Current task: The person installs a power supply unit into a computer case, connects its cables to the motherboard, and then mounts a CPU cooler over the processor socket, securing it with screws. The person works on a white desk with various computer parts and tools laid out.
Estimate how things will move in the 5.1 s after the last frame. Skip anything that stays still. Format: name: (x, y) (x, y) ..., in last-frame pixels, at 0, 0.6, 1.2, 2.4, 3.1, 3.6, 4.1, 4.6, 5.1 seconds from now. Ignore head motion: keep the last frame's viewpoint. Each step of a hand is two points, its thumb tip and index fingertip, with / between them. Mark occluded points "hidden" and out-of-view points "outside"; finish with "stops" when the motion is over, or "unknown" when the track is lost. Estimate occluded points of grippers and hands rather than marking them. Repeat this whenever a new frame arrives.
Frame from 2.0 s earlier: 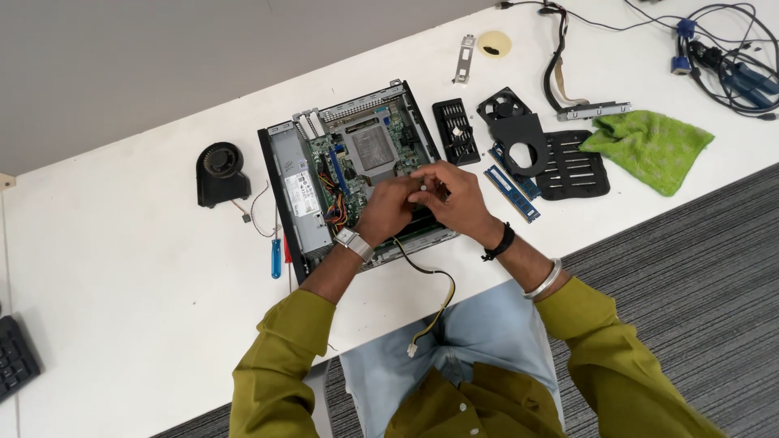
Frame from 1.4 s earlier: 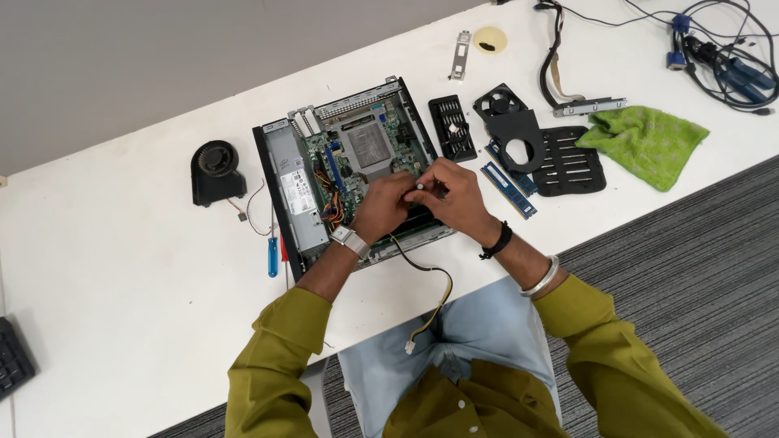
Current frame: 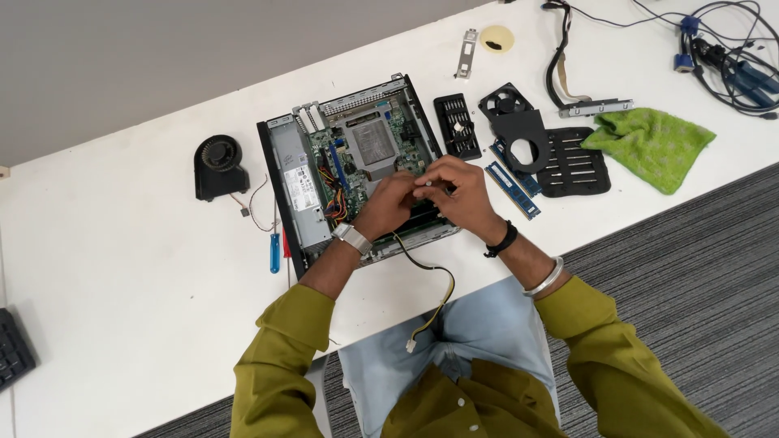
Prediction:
small precision screwdriver: (428, 184) (421, 182) (421, 184) (426, 180) (425, 181) (418, 174) (406, 140) stops
left hand: (410, 200)/(423, 189) (409, 195)/(417, 188) (407, 198)/(421, 189) (413, 193)/(419, 189) (417, 198)/(419, 182) (413, 191)/(424, 181) (402, 151)/(397, 147) stops
right hand: (416, 191)/(418, 180) (422, 185)/(417, 172) (417, 187)/(418, 178) (414, 187)/(423, 180) (417, 183)/(431, 179) (417, 184)/(413, 171) (404, 143)/(404, 134) stops

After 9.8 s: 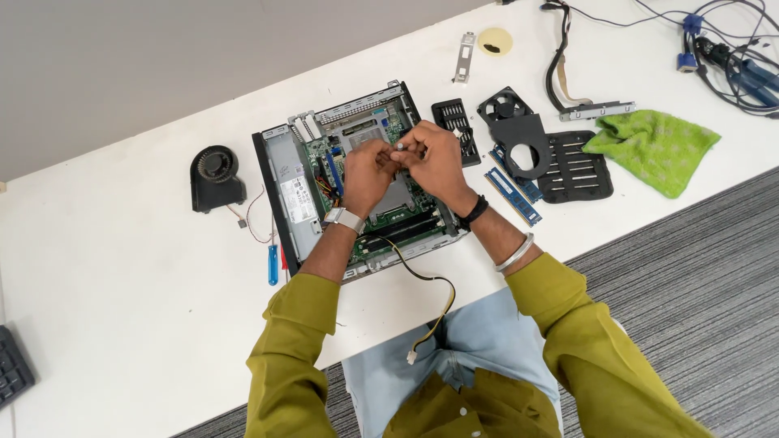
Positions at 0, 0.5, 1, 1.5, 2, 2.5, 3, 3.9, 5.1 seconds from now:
small precision screwdriver: (399, 146) (400, 146) (392, 148) (393, 148) (394, 150) (401, 148) (401, 140) (387, 185) (375, 201)
left hand: (398, 158)/(393, 154) (401, 164)/(395, 154) (389, 164)/(395, 159) (390, 163)/(395, 154) (391, 164)/(390, 160) (398, 164)/(394, 155) (399, 175)/(390, 144) (375, 186)/(378, 150) (371, 216)/(369, 217)
right hand: (393, 157)/(400, 148) (391, 153)/(401, 147) (391, 156)/(388, 143) (384, 159)/(392, 146) (385, 157)/(400, 151) (388, 155)/(402, 150) (398, 146)/(403, 138) (384, 197)/(383, 188) (369, 213)/(372, 200)

